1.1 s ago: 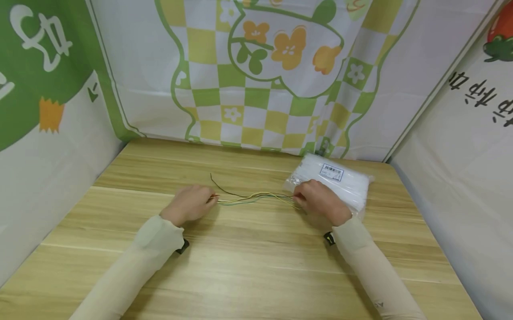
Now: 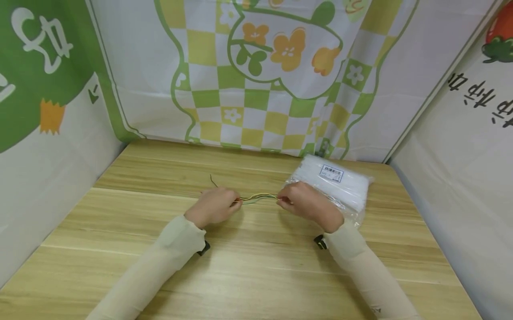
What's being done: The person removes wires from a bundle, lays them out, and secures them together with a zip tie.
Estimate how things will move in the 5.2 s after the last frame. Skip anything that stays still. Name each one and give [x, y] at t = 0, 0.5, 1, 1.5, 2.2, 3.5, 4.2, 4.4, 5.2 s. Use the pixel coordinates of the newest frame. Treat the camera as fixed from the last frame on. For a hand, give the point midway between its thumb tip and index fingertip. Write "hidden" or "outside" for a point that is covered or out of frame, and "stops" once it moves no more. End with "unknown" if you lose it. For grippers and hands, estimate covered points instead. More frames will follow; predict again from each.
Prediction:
bundle of colored wires: [239, 201] [252, 203] [261, 204] [260, 205] [253, 206] [206, 201] [209, 202] [213, 203] [229, 203]
left hand: [230, 204] [242, 206] [251, 210] [249, 211] [244, 211] [196, 205] [205, 206] [207, 208] [221, 206]
right hand: [272, 203] [266, 202] [259, 206] [262, 205] [266, 203] [303, 199] [296, 199] [292, 198] [284, 199]

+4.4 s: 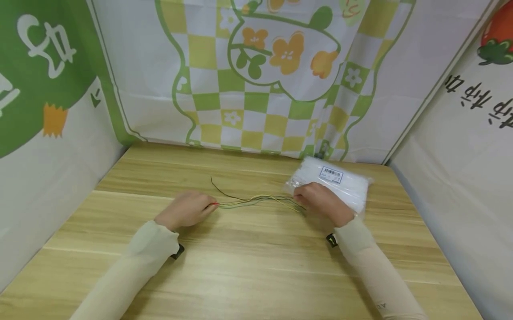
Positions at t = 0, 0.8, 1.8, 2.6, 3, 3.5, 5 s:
bundle of colored wires: [213, 204] [230, 204] [248, 205] [257, 207] [258, 206] [258, 207] [212, 200]
red wire: hidden hidden hidden hidden [264, 208] [264, 207] [255, 201]
left hand: [208, 209] [222, 208] [240, 209] [248, 212] [249, 212] [247, 213] [205, 205]
right hand: [292, 199] [284, 200] [264, 206] [258, 208] [257, 208] [261, 206] [291, 199]

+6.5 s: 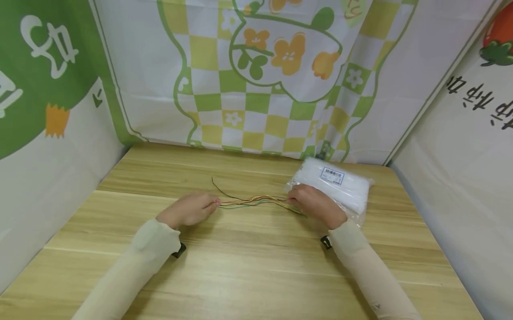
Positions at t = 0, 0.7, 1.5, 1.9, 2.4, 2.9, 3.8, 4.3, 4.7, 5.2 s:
bundle of colored wires: [218, 204] [230, 206] [244, 208] [254, 210] [252, 210] [244, 207] [208, 201] [201, 198] stops
orange-red wire: hidden hidden hidden hidden [262, 208] [260, 205] [253, 201] stops
left hand: [211, 208] [223, 211] [238, 214] [245, 215] [244, 216] [236, 213] [200, 205] [193, 201] stops
right hand: [281, 202] [274, 203] [258, 207] [251, 212] [261, 208] [266, 203] [292, 200] [299, 198] [302, 201] [293, 205]

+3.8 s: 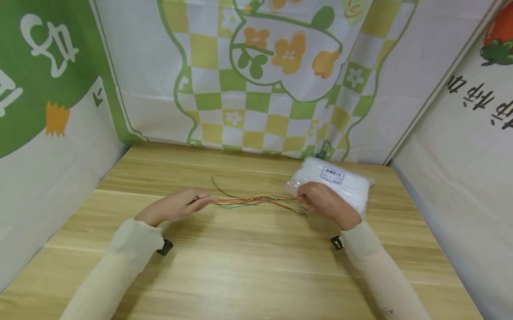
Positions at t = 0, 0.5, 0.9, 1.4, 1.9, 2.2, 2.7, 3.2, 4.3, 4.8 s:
bundle of colored wires: [208, 200] [201, 197] [201, 199] [200, 197] [203, 201] [204, 200] [202, 199] [216, 202] [257, 205] [259, 207]
left hand: [200, 204] [193, 200] [196, 200] [194, 200] [200, 203] [198, 203] [196, 202] [209, 204] [248, 209] [249, 211]
right hand: [292, 199] [299, 198] [302, 201] [293, 204] [289, 204] [289, 205] [292, 203] [281, 204] [259, 209] [266, 205]

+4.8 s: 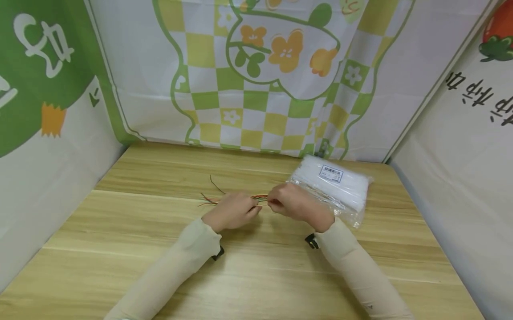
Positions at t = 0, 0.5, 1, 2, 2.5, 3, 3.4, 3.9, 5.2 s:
bundle of colored wires: [257, 206] [247, 207] [227, 204] [208, 200] [207, 201] [209, 202] [214, 201] [210, 201] [242, 206]
yellow wire: [264, 204] [264, 203] [262, 200] [255, 200] stops
left hand: [247, 210] [242, 213] [227, 202] [201, 201] [199, 200] [203, 203] [208, 204] [202, 204] [237, 211]
right hand: [264, 205] [273, 201] [298, 196] [298, 201] [294, 206] [286, 203] [286, 204] [287, 203] [262, 208]

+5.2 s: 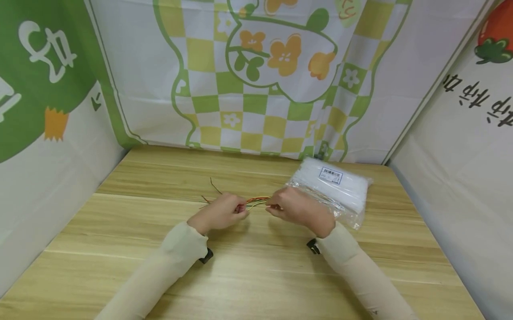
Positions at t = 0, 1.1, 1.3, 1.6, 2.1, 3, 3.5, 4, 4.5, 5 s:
bundle of colored wires: [242, 208] [257, 211] [259, 212] [260, 209] [254, 209] [243, 202] [237, 207] [225, 199] [222, 204] [215, 204]
yellow wire: hidden hidden hidden [269, 209] [263, 208] [260, 207] [259, 206] stops
left hand: [238, 212] [251, 216] [253, 217] [254, 215] [249, 212] [241, 201] [226, 208] [223, 198] [210, 207] [205, 204]
right hand: [262, 210] [256, 209] [261, 210] [264, 209] [261, 210] [274, 207] [280, 205] [286, 202] [290, 206] [289, 206]

